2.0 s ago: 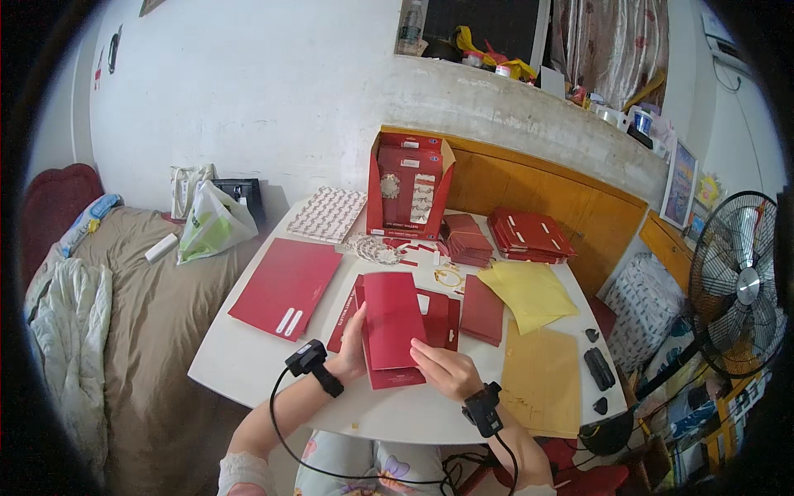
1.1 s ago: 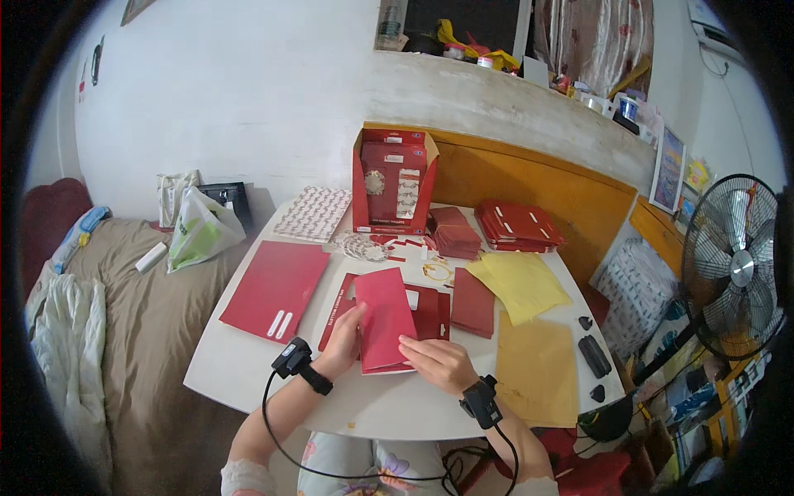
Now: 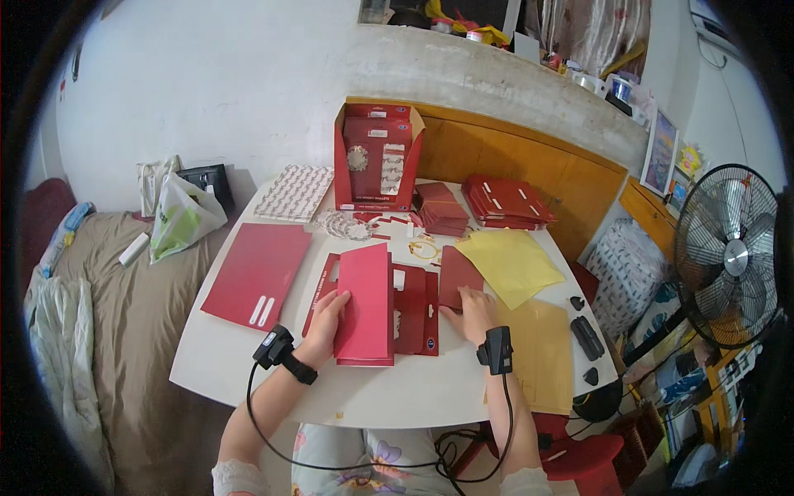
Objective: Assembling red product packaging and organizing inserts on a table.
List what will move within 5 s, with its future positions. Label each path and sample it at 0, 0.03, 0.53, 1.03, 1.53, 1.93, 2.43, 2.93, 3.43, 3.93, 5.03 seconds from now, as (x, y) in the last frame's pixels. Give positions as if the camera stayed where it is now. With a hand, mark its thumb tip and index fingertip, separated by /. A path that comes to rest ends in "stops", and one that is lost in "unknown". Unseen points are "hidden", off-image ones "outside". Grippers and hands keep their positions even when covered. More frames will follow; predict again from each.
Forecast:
red folded card stack: (366, 305) (366, 305) (365, 307) (366, 308) (368, 308) (370, 307) (361, 296) (362, 292) (359, 291) (360, 291) (393, 324)
matte red paper insert: (459, 274) (459, 274) (459, 274) (459, 274) (459, 274) (460, 272) (439, 258) (410, 283) (418, 268) (413, 277) hidden
left hand: (346, 293)/(353, 295) (346, 292)/(353, 295) (347, 292)/(357, 295) (349, 293)/(359, 295) (351, 293)/(361, 294) (352, 291)/(363, 294) (340, 287)/(359, 289) (339, 285)/(357, 286) (335, 283)/(346, 275) (334, 283)/(351, 277) (380, 338)/(359, 299)
right hand: (444, 306)/(462, 289) (444, 307)/(461, 291) (462, 296)/(463, 271) (446, 304)/(457, 301) (455, 299)/(460, 295) (467, 296)/(466, 293) (471, 293)/(490, 278) (438, 307)/(453, 289) (451, 301)/(469, 281) (444, 302)/(460, 283) (395, 351)/(408, 311)

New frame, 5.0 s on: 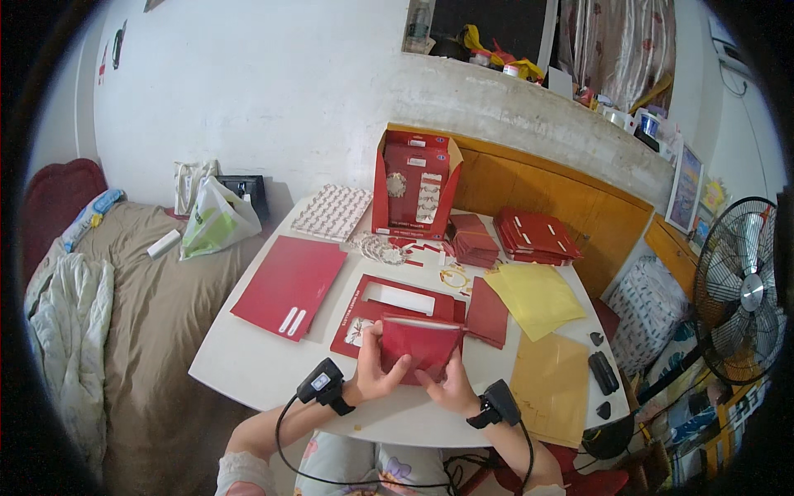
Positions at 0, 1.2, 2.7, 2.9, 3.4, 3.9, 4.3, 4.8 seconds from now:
red folded card stack: (419, 346) (408, 355) (408, 358) (406, 363) (407, 362) (410, 374) stops
left hand: (407, 358)/(391, 320) (400, 352)/(391, 323) (407, 343)/(411, 334) (404, 340)/(409, 335) (403, 341)/(409, 338) (411, 352)/(415, 349) stops
right hand: (418, 372)/(434, 335) (408, 375)/(421, 344) (420, 365)/(419, 346) (435, 348)/(442, 355) (499, 339)/(503, 340) (551, 351)/(555, 343) (551, 343)/(557, 335) (556, 341)/(556, 339)

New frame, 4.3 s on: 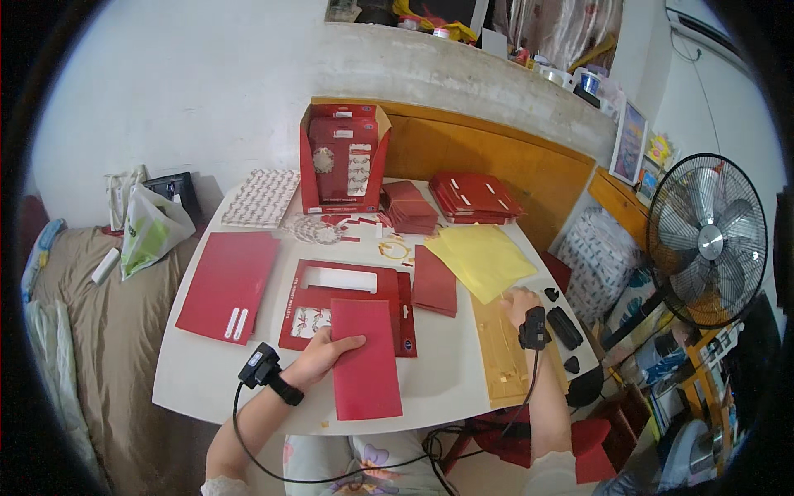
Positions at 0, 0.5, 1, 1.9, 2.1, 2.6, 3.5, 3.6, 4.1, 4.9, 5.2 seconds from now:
red folded card stack: (366, 358) (363, 357) (365, 357) (365, 356) (365, 357) (362, 350) (363, 350) (363, 350) (353, 339) (338, 307) (355, 341)
small adhesive square: hidden hidden hidden hidden hidden (439, 293) (362, 326) (362, 327) hidden hidden hidden
left hand: (362, 336)/(366, 332) (360, 335)/(366, 331) (361, 333)/(366, 329) (359, 334)/(366, 328) (359, 333)/(366, 329) (359, 330)/(364, 322) (358, 329)/(364, 323) (357, 329)/(363, 324) (346, 318)/(349, 318) (338, 321)/(341, 315) (339, 313)/(345, 312)
right hand: (504, 303)/(510, 294) (509, 300)/(509, 299) (511, 299)/(509, 298) (499, 297)/(510, 300) (501, 298)/(511, 301) (449, 298)/(450, 293) (368, 334)/(367, 323) (367, 334)/(367, 323) (371, 330)/(381, 307) (347, 356)/(346, 323) (414, 338)/(410, 325)

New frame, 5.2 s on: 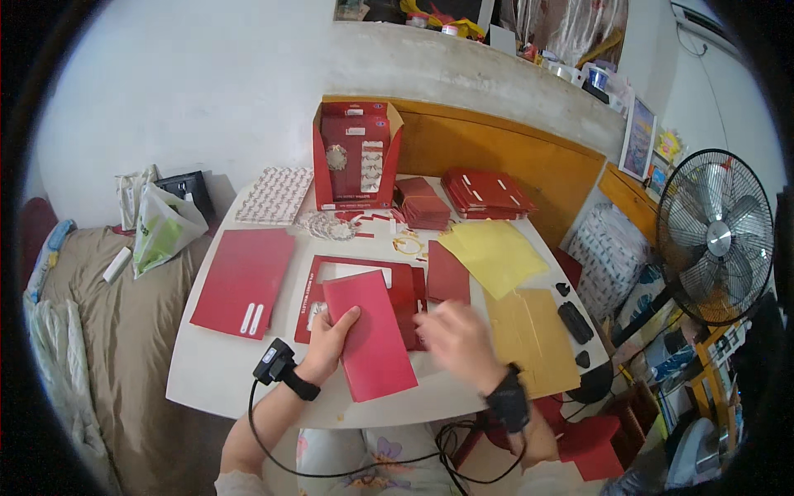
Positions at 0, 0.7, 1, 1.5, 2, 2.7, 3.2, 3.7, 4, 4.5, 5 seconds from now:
small adhesive square: hidden hidden hidden hidden hidden (489, 287) (371, 313) (370, 313) (367, 313) (374, 314) (374, 316)
left hand: (355, 308)/(360, 307) (361, 314)/(365, 312) (361, 313)/(365, 312) (359, 311)/(364, 311) (359, 312)/(364, 311) (362, 311)/(365, 311) (363, 314)/(374, 312) (362, 312)/(372, 311) (361, 311)/(371, 312) (368, 315)/(373, 311) (371, 319)/(372, 314)
right hand: (428, 332)/(424, 319) (523, 301)/(524, 297) (522, 297)/(521, 295) (523, 297)/(522, 295) (522, 294)/(522, 294) (493, 291)/(495, 289) (381, 317)/(379, 311) stops

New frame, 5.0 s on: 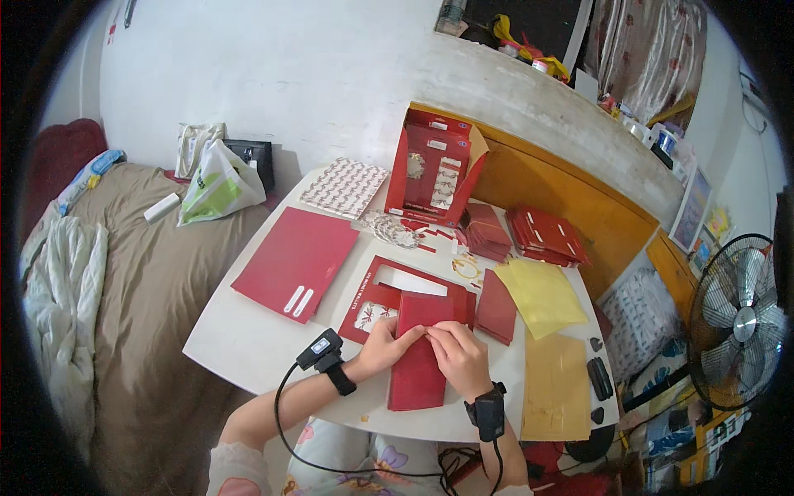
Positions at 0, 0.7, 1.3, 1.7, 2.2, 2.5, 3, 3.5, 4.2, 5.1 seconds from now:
red folded card stack: (421, 351) (427, 353) (426, 351) (421, 349) (421, 348) (420, 348) (419, 346) (421, 348) (417, 339) (411, 326)
round white lace-edged paper ornament: hidden hidden hidden hidden hidden hidden hidden hidden (399, 237) (424, 235)
small adhesive square: (427, 329) (426, 331) (424, 328) (415, 324) (414, 322) (413, 321) (413, 320) (416, 321) (408, 313) (400, 302)
left hand: (422, 330)/(423, 326) (422, 336)/(422, 331) (416, 332)/(417, 336) (406, 328)/(410, 327) (405, 326)/(410, 326) (406, 325)/(412, 324) (405, 324)/(410, 325) (408, 325)/(412, 328) (399, 315)/(404, 316) (392, 306)/(396, 307)
right hand: (433, 338)/(434, 329) (436, 337)/(435, 329) (482, 282)/(486, 281) (479, 271)/(477, 269) (483, 271)/(477, 273) (479, 263)/(479, 267) (473, 263)/(479, 268) (475, 265)/(478, 267) (398, 252)/(411, 233) (422, 246)/(429, 238)

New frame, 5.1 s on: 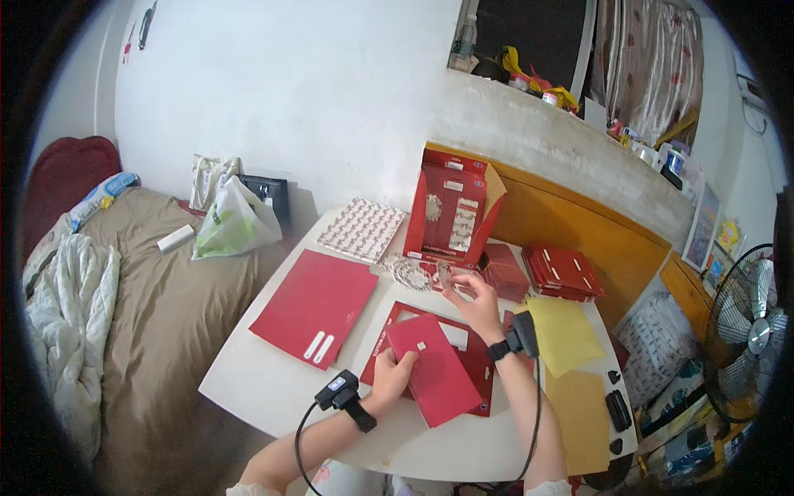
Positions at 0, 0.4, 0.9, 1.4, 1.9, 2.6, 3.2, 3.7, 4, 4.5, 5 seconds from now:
red folded card stack: (433, 370) (428, 362) (435, 355) (434, 348) (433, 350) (431, 369) (424, 346) (437, 383) (437, 385) stops
round white lace-edged paper ornament: (445, 280) (475, 333) (455, 358) (449, 358) (446, 357) (428, 355) hidden hidden hidden hidden hidden
small adhesive square: hidden hidden hidden hidden hidden hidden (427, 344) (438, 364) stops
left hand: (414, 351)/(418, 351) (410, 346)/(411, 340) (426, 360)/(424, 352) (420, 361)/(434, 355) (416, 363)/(431, 354) (424, 355)/(425, 344) (426, 353)/(428, 346) (434, 357)/(436, 370) (433, 359)/(430, 375) (432, 361)/(427, 378) (433, 359)/(437, 368)
right hand: (443, 292)/(451, 283) (476, 346)/(477, 331) (445, 380)/(480, 339) (436, 377)/(467, 351) (434, 375)/(462, 351) (444, 381)/(449, 369) (431, 385)/(436, 360) (450, 376)/(449, 367) (450, 377)/(448, 369) (445, 374)/(449, 369) (451, 371)/(455, 368)

